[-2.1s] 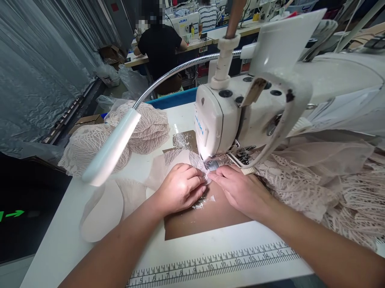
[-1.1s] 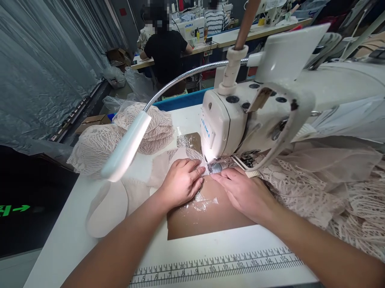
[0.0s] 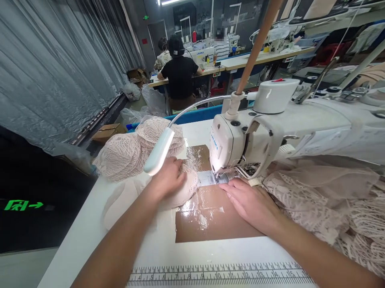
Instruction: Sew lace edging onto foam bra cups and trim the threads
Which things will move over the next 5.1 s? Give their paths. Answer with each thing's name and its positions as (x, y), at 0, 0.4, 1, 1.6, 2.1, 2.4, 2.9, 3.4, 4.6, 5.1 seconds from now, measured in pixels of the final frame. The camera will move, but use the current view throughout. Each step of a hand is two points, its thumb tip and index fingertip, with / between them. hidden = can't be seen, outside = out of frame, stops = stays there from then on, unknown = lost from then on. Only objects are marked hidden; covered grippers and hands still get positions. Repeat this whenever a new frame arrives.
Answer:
pale pink lace-covered bra cup: (182, 189) (182, 209) (186, 212) (188, 212) (187, 221) (215, 229) (251, 231) (253, 230) (170, 174) (170, 174)
foam bra cup with mesh and lace: (120, 204) (120, 204) (120, 204) (120, 204) (120, 204) (120, 204) (120, 204) (120, 204) (126, 209) outside
left hand: (186, 171)/(184, 170) (191, 181)/(189, 178) (200, 184)/(197, 176) (199, 182)/(201, 175) (195, 192)/(199, 182) (222, 239)/(234, 192) (240, 258)/(255, 219) (239, 257)/(254, 218) (123, 199)/(115, 191) (151, 248)/(151, 217)
right hand: (232, 191)/(220, 187) (233, 191)/(220, 186) (232, 190)/(221, 189) (230, 196)/(214, 186) (224, 213)/(207, 210) (234, 182)/(212, 185) (225, 197)/(215, 182) (228, 198)/(216, 180) (225, 201)/(214, 196) (229, 218)/(218, 206)

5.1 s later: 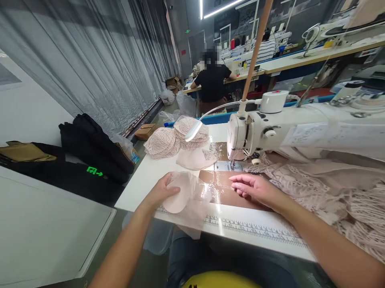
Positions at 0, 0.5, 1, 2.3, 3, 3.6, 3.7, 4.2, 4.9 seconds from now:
foam bra cup with mesh and lace: (180, 194) (232, 206) (228, 194) (226, 186) (227, 186) (227, 186) (224, 186) (224, 185) (224, 188)
left hand: (181, 186)/(181, 177) (224, 190)/(222, 179) (214, 178)/(216, 166) (220, 174)/(220, 170) (221, 176)/(222, 173) (234, 193)/(228, 189) (236, 192)/(230, 189) (230, 181)/(229, 190) (234, 185)/(223, 184)
right hand: (234, 183)/(229, 181) (236, 189)/(230, 188) (237, 184)/(242, 190) (233, 175)/(235, 187) (234, 176)/(239, 185) (231, 182)/(234, 186) (229, 185)/(234, 188) (230, 180)/(229, 182) (231, 185)/(231, 186)

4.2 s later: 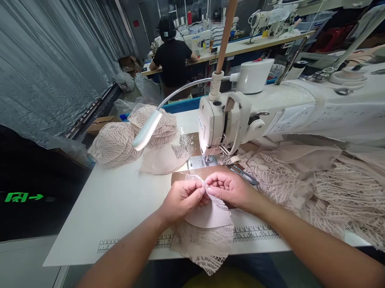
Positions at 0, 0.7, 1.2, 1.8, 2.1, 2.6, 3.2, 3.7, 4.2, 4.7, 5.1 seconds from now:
foam bra cup with mesh and lace: (206, 220) (205, 222) (209, 225) (195, 222) (194, 219) (196, 220) (196, 223) (202, 227) (199, 226) (200, 223) (201, 219)
dark metal thread snips: (244, 175) (244, 175) (244, 175) (244, 175) (244, 175) (244, 175) (244, 175) (240, 181) (236, 188) (229, 197) (213, 190)
left hand: (208, 189)/(208, 201) (214, 194)/(200, 193) (217, 201)/(210, 188) (196, 192)/(202, 188) (197, 189)/(201, 193) (208, 192)/(201, 188) (204, 195)/(205, 200) (201, 193)/(204, 197) (199, 193)/(204, 196) (198, 191)/(204, 195) (197, 189)/(203, 191)
right hand: (208, 188)/(207, 188) (209, 192)/(209, 192) (210, 190)/(207, 194) (208, 190)/(207, 195) (208, 195)/(208, 200) (208, 191)/(208, 193) (209, 188)/(211, 188) (225, 180)/(224, 184) unknown

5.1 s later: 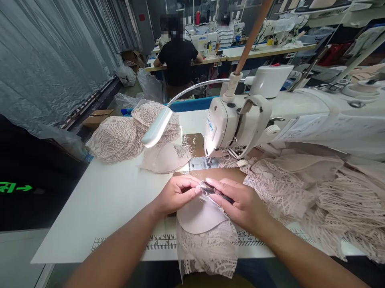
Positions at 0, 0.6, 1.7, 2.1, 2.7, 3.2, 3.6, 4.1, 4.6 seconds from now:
dark metal thread snips: (217, 192) (211, 189) (208, 188) (205, 188) (222, 189) (223, 187) (210, 188) (208, 187) (223, 188)
left hand: (201, 190)/(206, 192) (202, 189)/(206, 192) (202, 189)/(207, 194) (203, 190)/(207, 195) (207, 196)/(211, 199) (204, 193)/(208, 196) (201, 189)/(206, 191) (203, 192)/(209, 195) (207, 197)/(213, 199)
right hand: (214, 194)/(207, 178) (216, 194)/(209, 180) (216, 193)/(208, 179) (215, 195)/(203, 181) (213, 188)/(220, 201) (216, 189)/(213, 180) (217, 194)/(209, 179) (214, 192)/(208, 178) (211, 190)/(214, 195)

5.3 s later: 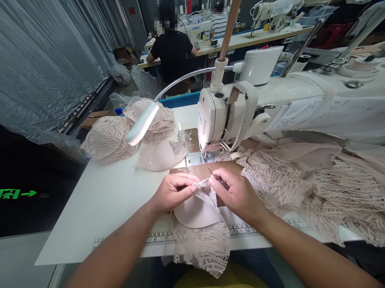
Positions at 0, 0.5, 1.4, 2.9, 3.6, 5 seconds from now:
dark metal thread snips: (220, 181) (226, 168) (237, 175) hidden (231, 173) (213, 183)
left hand: (198, 188)/(205, 190) (194, 182)/(193, 177) (200, 189)/(199, 183) (194, 180)/(190, 186) (191, 177)/(192, 181) (204, 188)/(201, 190)
right hand: (212, 179)/(215, 185) (228, 170)/(226, 166) (201, 187)/(207, 191) (212, 177)/(213, 182) (230, 175)/(219, 166) (203, 188)/(206, 190)

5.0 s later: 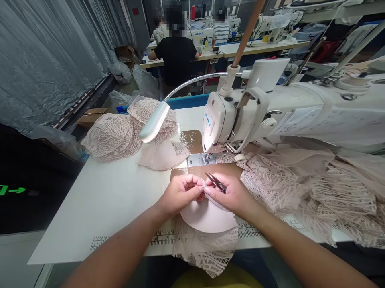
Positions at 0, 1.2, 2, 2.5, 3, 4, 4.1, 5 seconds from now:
foam bra cup with mesh and lace: (206, 222) (206, 221) (207, 217) (209, 216) (208, 213) (207, 213) (207, 213) (211, 216)
dark metal thread snips: (217, 183) (218, 184) (221, 177) (222, 174) (215, 183) (213, 184) (212, 184) (226, 180)
right hand: (206, 188)/(209, 190) (207, 190)/(218, 193) (210, 179)/(216, 188) (221, 179)/(211, 169) (216, 189)/(209, 174) (217, 190)/(210, 175) (217, 190)/(210, 176) (214, 180)/(221, 192)

